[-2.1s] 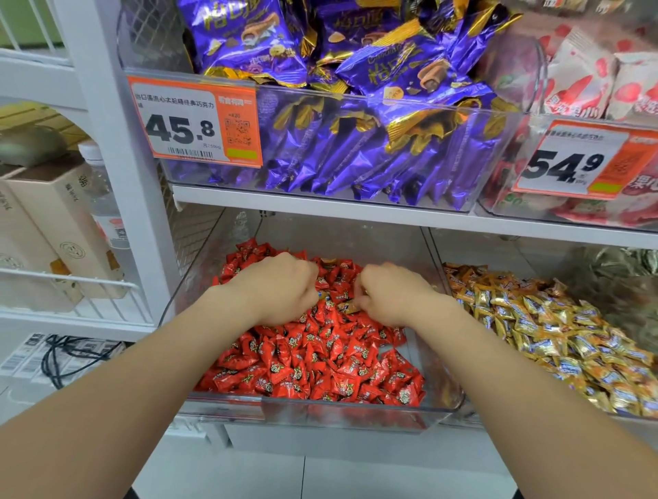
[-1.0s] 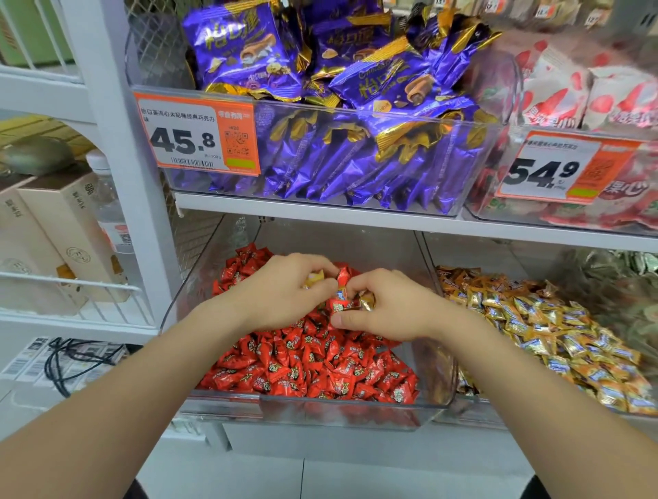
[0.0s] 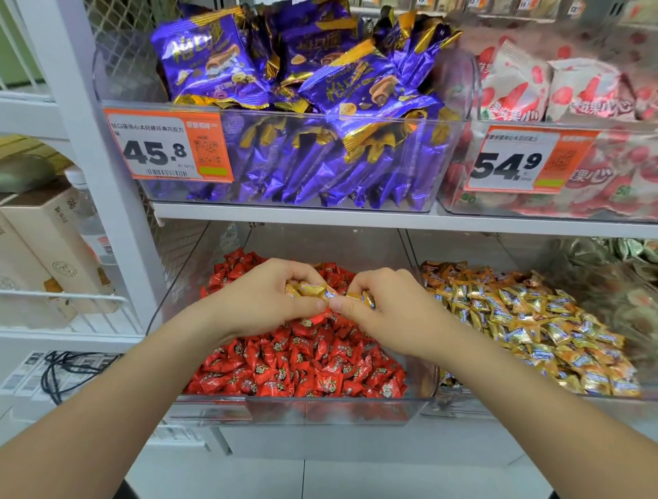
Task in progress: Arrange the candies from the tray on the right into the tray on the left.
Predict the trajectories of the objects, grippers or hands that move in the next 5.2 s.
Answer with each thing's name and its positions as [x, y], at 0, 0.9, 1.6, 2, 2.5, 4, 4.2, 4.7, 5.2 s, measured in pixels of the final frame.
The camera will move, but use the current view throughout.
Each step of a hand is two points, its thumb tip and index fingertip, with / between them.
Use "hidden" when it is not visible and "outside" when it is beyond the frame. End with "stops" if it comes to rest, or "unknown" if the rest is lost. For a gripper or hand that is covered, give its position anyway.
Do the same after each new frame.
small bunch of gold candies: [306, 290] [490, 292] hidden hidden hidden hidden hidden hidden hidden
small bunch of gold candies: [360, 298] [505, 286] hidden hidden hidden hidden hidden hidden hidden
handful of red candies: hidden hidden hidden hidden hidden [301, 306] [303, 289] hidden hidden
left hand: [326, 299]/[325, 302] [501, 298]/[483, 315] [370, 308]/[371, 300] [266, 283]/[238, 274] [249, 304]/[239, 300] [314, 372]/[289, 329] [308, 351]/[313, 311] [280, 361]/[289, 301] [240, 349]/[274, 303]
right hand: [329, 298]/[354, 312] [498, 286]/[512, 309] [474, 311]/[450, 313] [305, 327]/[317, 301] [309, 327]/[300, 316] [311, 348]/[306, 304] [321, 326]/[301, 296] [349, 299]/[353, 285] [314, 332]/[293, 329]

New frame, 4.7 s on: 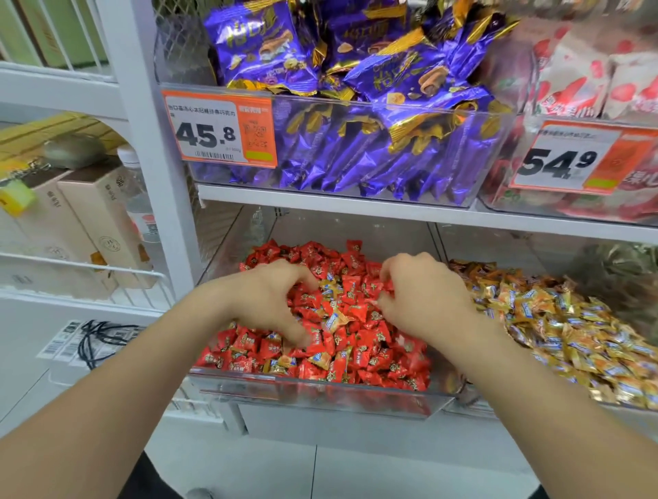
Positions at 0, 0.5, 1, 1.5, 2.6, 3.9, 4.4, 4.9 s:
handful of gold candies: hidden hidden [366, 278] [336, 289] [345, 280] [346, 285] [356, 299] [335, 327]
left hand: [309, 346]/[318, 289] [267, 332]/[301, 291] [331, 343]/[330, 311] [310, 304]/[309, 298] [318, 323]/[314, 311] [300, 343]/[286, 318] [287, 358]/[291, 339] [308, 356]/[308, 333]
right hand: [378, 291]/[381, 278] [341, 321]/[320, 316] [354, 286]/[361, 287] [361, 293]/[325, 279] [335, 280]/[338, 281] [338, 295]/[362, 313] [333, 301]/[370, 323] [329, 336]/[329, 323]

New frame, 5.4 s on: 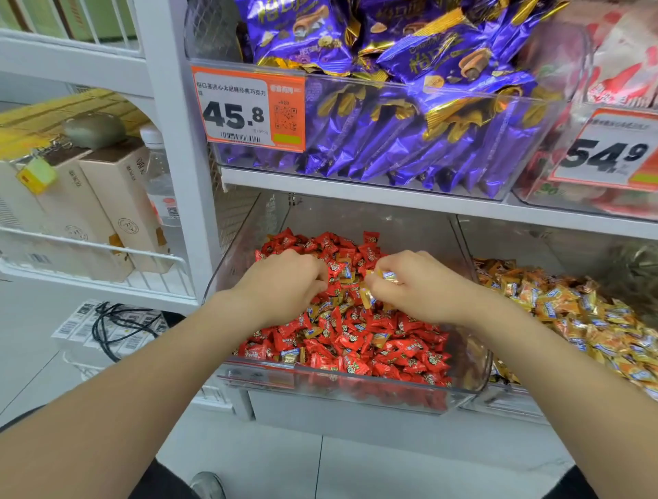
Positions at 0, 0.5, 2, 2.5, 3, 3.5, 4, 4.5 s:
handful of gold candies: [380, 283] [379, 282] [357, 282] [373, 277] [499, 291] [569, 315] hidden hidden
small bunch of gold candies: hidden hidden [321, 299] [322, 307] [411, 281] hidden hidden hidden
left hand: [327, 281]/[317, 293] [326, 310]/[322, 303] [313, 301]/[300, 291] [322, 319]/[313, 308] [439, 294]/[421, 292] [545, 321]/[538, 281] [521, 317]/[524, 319] [293, 259]/[310, 250]
right hand: [366, 275]/[392, 294] [361, 281]/[382, 300] [340, 295]/[357, 285] [357, 283]/[374, 276] [488, 278]/[477, 284] [553, 329]/[539, 290] [548, 301]/[519, 294] [404, 291]/[377, 280]

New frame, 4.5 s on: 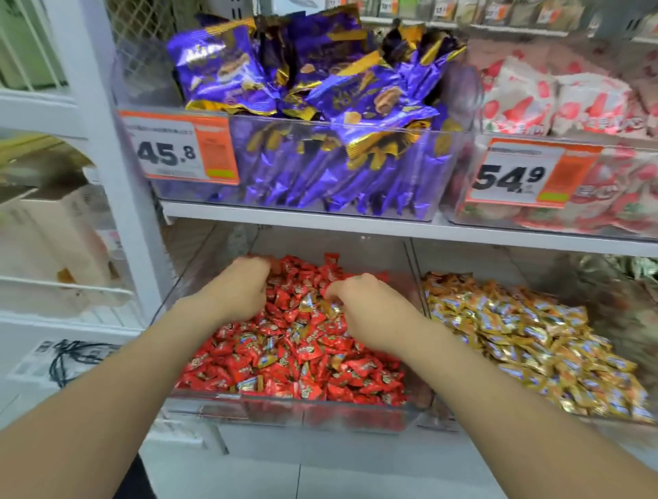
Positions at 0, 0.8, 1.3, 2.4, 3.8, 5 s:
handful of gold candies: hidden hidden hidden hidden [350, 339] [348, 298]
left hand: [253, 284]/[272, 274] [258, 289]/[275, 285] [291, 307]/[296, 295] [277, 348]/[278, 346] [281, 326]/[265, 335] [294, 325]/[273, 328]
right hand: [359, 311]/[334, 301] [296, 305]/[317, 295] [321, 281]/[315, 283] [341, 339]/[329, 316] [336, 374]/[322, 337] [336, 298]/[332, 309]

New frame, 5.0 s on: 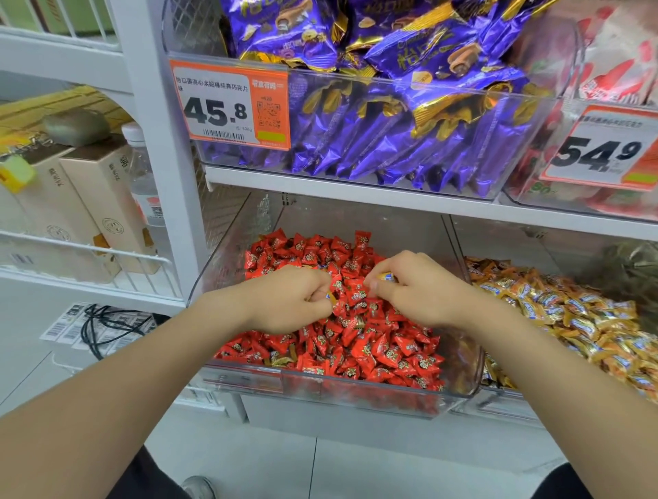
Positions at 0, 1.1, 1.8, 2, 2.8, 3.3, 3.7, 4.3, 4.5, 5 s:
handful of gold candies: [386, 279] [347, 306] [339, 339] [336, 336] [351, 267] [509, 280] [586, 286] hidden hidden hidden
small bunch of gold candies: [330, 297] hidden [309, 292] [316, 280] [325, 287] [426, 286] [568, 283] hidden hidden hidden
left hand: [331, 303]/[310, 304] [287, 361]/[292, 331] [311, 306]/[287, 308] [315, 288]/[289, 301] [326, 268]/[318, 291] [430, 291]/[423, 315] [565, 286]/[556, 288] [435, 319]/[447, 315] [314, 336]/[326, 332] [249, 349]/[270, 324]
right hand: [373, 278]/[368, 289] [340, 322]/[332, 314] [330, 359]/[333, 336] [327, 352]/[330, 337] [350, 252]/[351, 270] [494, 261]/[491, 273] [571, 280]/[572, 276] [501, 298]/[479, 305] [387, 322]/[371, 322] [317, 357]/[310, 348]

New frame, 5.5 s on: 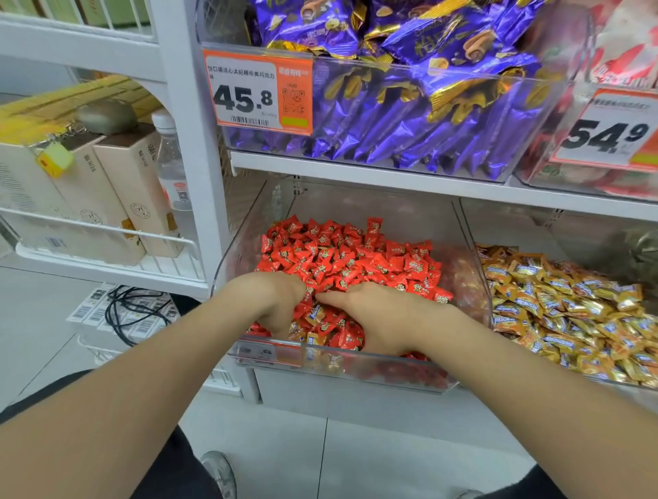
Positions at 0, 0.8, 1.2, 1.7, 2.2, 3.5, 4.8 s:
small bunch of gold candies: hidden [344, 282] [341, 286] [346, 285] [328, 292] [311, 302] hidden
small bunch of gold candies: hidden [381, 281] [394, 291] [383, 298] [371, 304] [370, 267] [371, 272]
left hand: [286, 328]/[291, 302] [347, 295]/[340, 280] [348, 287]/[341, 276] [353, 285]/[347, 285] [327, 296]/[334, 287] [318, 320]/[313, 295] [279, 319]/[275, 315]
right hand: [348, 353]/[318, 290] [362, 293]/[370, 252] [380, 271]/[391, 281] [395, 271]/[366, 283] [362, 326]/[364, 301] [358, 277]/[347, 279] [352, 281]/[358, 271]

